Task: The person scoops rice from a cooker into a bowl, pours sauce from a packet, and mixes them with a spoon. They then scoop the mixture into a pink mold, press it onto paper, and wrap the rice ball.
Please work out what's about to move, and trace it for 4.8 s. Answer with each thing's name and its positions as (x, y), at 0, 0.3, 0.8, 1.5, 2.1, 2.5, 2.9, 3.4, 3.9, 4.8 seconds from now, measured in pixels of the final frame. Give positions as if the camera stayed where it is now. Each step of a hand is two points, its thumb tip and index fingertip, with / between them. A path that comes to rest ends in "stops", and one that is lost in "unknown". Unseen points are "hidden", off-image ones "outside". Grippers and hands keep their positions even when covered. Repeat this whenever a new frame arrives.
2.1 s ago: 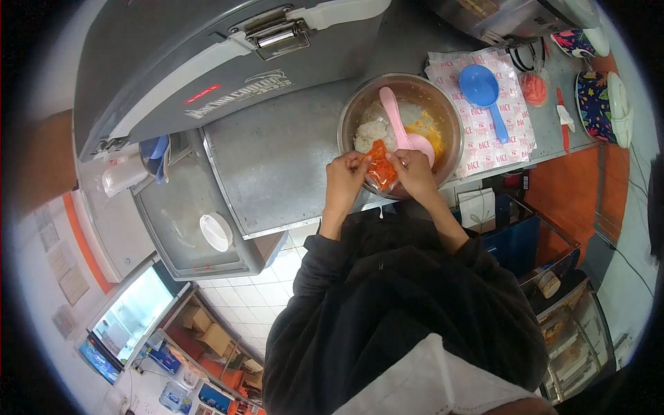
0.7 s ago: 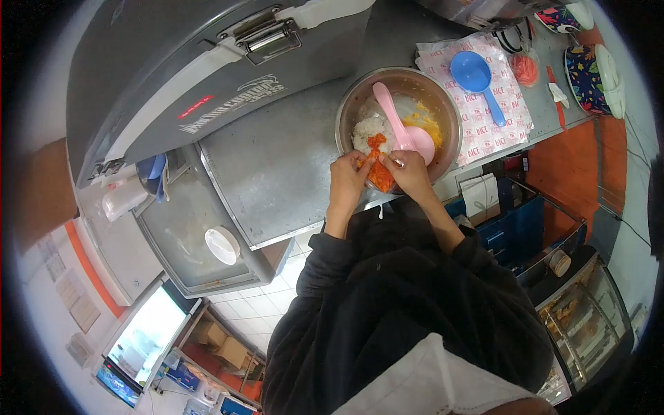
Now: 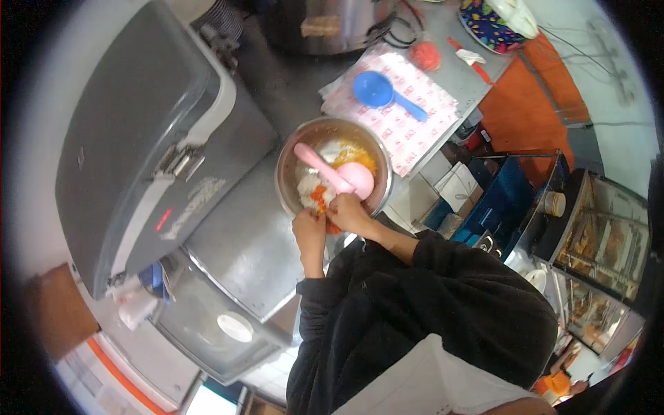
orange sauce packet: (331, 223) (333, 226) (307, 229) (258, 275) (210, 294) (209, 273) stops
crumpled white tissue: (470, 57) (470, 57) (470, 57) (417, 38) (201, 268) (196, 264) stops
sliding glass freezer lid: (207, 322) (207, 322) (207, 322) (207, 322) (207, 322) (207, 322) (207, 322) (210, 326) (205, 324) (174, 302)
left hand: (321, 208)/(316, 213) (322, 210)/(315, 216) (305, 235)/(295, 234) (255, 282)/(253, 283) (204, 298)/(204, 298) (199, 307)/(191, 306) (236, 373)/(230, 372) (241, 371)/(237, 366) (237, 370)/(233, 366) (210, 338)/(199, 338)
right hand: (326, 209)/(330, 210) (330, 209)/(344, 212) (424, 95)/(419, 95) (423, 51)/(425, 38) (220, 270)/(206, 271) (225, 249)/(218, 247) (237, 370)/(231, 370) (245, 364)/(243, 365) (244, 360)/(242, 362) (218, 322)/(209, 318)

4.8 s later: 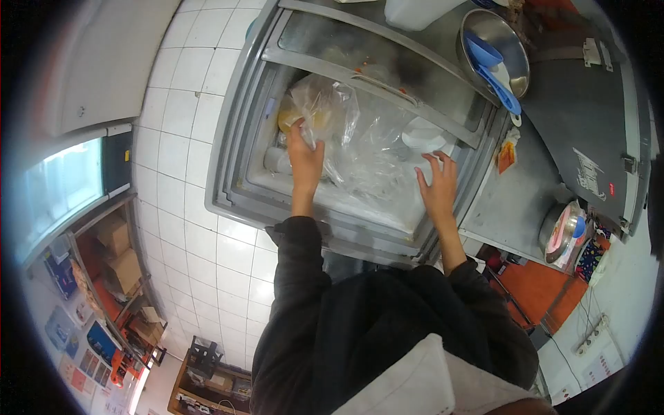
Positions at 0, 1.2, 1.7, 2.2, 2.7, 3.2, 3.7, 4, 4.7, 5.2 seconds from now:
sliding glass freezer lid: (382, 62) (382, 62) (382, 62) (382, 62) (382, 62) (382, 62) (382, 62) (382, 62) (385, 64) (347, 138)
round white divided container: (424, 136) (502, 43) stops
clear plastic bag: (324, 107) (309, 118) (318, 98) (329, 92) (328, 92) (327, 103) (322, 101) (315, 98) (293, 122) (293, 122)
sealed plastic cup of tea: hidden hidden hidden hidden hidden (352, 118) (356, 143) (355, 155) (441, 202) (444, 218)
left hand: (319, 139)/(303, 115) (288, 147)/(275, 137) (301, 120)/(295, 94) (320, 98)/(308, 80) (328, 98)/(317, 82) (318, 97)/(311, 84) (322, 108)/(324, 92) (320, 116)/(322, 100) (388, 99)/(387, 79) (343, 215)/(335, 209)
right hand: (421, 168)/(428, 152) (495, 62)/(503, 55) (341, 93)/(340, 79) (345, 98)/(342, 83) (338, 95)/(341, 79) (344, 138)/(334, 105) (349, 159)/(338, 129) (363, 179)/(355, 137) (442, 231)/(460, 198) (448, 258)/(473, 223)

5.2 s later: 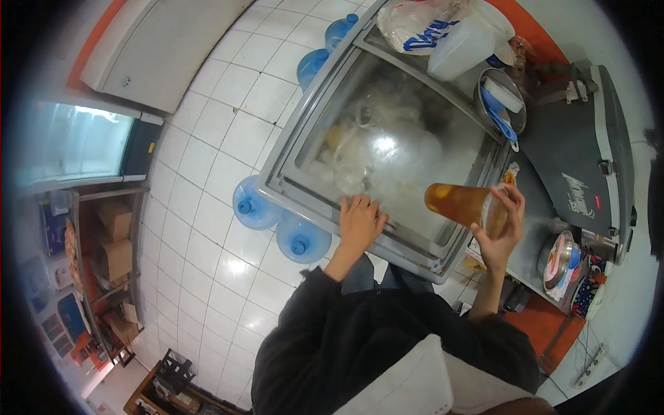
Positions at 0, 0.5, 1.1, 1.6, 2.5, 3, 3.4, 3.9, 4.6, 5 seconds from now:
sliding glass freezer lid: (389, 156) (388, 154) (396, 167) stops
sealed plastic cup of tea: (467, 206) (481, 116) (453, 107) (447, 112) stops
pink rice mold with handle: (552, 265) (552, 265) (552, 265) (552, 265) (558, 273) (538, 252) (545, 232) (548, 225) (559, 232) (558, 230)
translucent orange-stained rice spoon: hidden hidden hidden hidden hidden (548, 267) (564, 271) (561, 277) (558, 262) (552, 261)
left hand: (382, 212)/(376, 207) (372, 228)/(367, 224) (362, 225)/(359, 223) (518, 238)/(514, 237) (563, 257)/(565, 257) (545, 269)/(542, 260) (546, 254)/(545, 253) (546, 247)/(544, 244) (555, 250)/(553, 244) (553, 248)/(552, 242)
right hand: (476, 222)/(492, 188) (491, 122)/(496, 91) (451, 129)/(460, 87) (511, 309)/(512, 306) (574, 289)/(574, 285) (552, 239)/(553, 230) (572, 264)/(577, 257) (564, 293)/(565, 289) (560, 273)/(557, 271) (552, 270)/(551, 270)

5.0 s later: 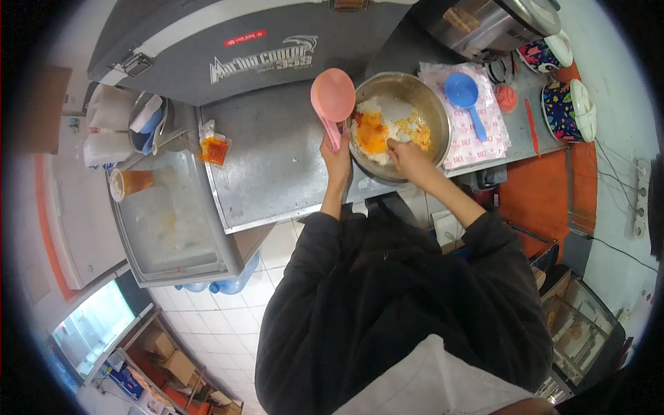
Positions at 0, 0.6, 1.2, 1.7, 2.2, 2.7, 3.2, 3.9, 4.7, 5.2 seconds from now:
translucent orange-stained rice spoon: (377, 138) (371, 126) (395, 135) (370, 129) (362, 146) (377, 126) (363, 135) (374, 113) (371, 158) (390, 130)
right hand: (390, 148)/(394, 147) (381, 128)/(379, 123) (427, 134)/(429, 134) (408, 151)/(394, 140) (388, 169)/(375, 155) (399, 147)/(396, 133) (380, 157)/(366, 141) (396, 98)/(387, 95) (395, 169)/(384, 157) (405, 134)/(404, 128)

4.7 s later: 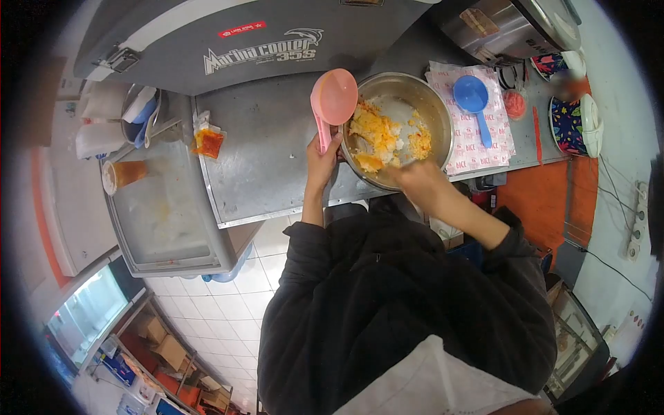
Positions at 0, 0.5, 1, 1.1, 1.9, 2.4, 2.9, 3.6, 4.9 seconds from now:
translucent orange-stained rice spoon: (372, 164) (394, 132) (365, 140) (369, 146) (374, 155) (426, 121) (374, 165) (376, 127) (371, 143)
right hand: (397, 177)/(387, 164) (410, 138)/(409, 131) (374, 164)/(371, 154) (387, 155)/(385, 149) (395, 178)/(379, 168) (442, 117)/(438, 109) (384, 190)/(381, 171) (401, 122)/(399, 114) (390, 166)/(375, 152)

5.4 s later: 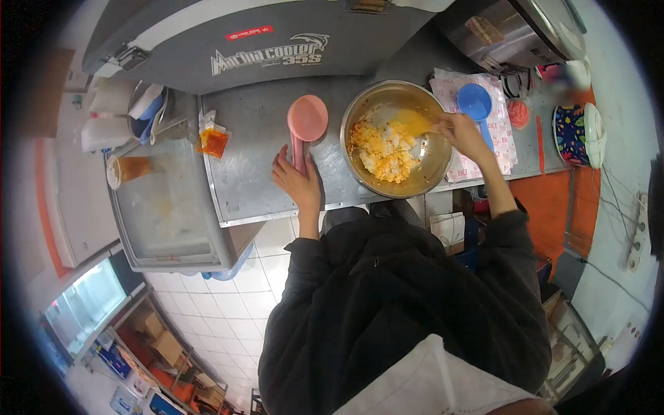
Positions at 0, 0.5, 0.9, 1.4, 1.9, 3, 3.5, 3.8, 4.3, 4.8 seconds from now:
translucent orange-stained rice spoon: (417, 124) (374, 166) (387, 167) stops
blue rice mold with handle: (475, 105) (475, 105) (475, 105) (471, 109) (526, 100) (535, 105) stops
stack of pink printed wrapping papers: (477, 127) (477, 127) (477, 127) (473, 130) (467, 121) (461, 120) (465, 123) (459, 124) (463, 125) (492, 118)
white wrapping paper sheet: hidden hidden hidden hidden hidden (500, 115) (497, 106) (499, 109) (538, 130) (550, 173)
left hand: (306, 151)/(289, 143) (317, 144)/(314, 135) (468, 100)/(468, 92) (456, 81)/(462, 71) (516, 137)/(508, 119) (504, 132)/(498, 119) (504, 134)/(503, 120) (496, 139)/(495, 124) (504, 133)/(507, 118) (537, 145)/(536, 127)
right hand: (439, 123)/(434, 120) (389, 191)/(384, 174) (506, 93)/(502, 87) (481, 132)/(486, 117) (526, 119)/(531, 111) (503, 138)/(510, 133) (505, 131)/(508, 125) (501, 126)/(504, 121) (560, 139)/(560, 134) (579, 156)/(573, 148)

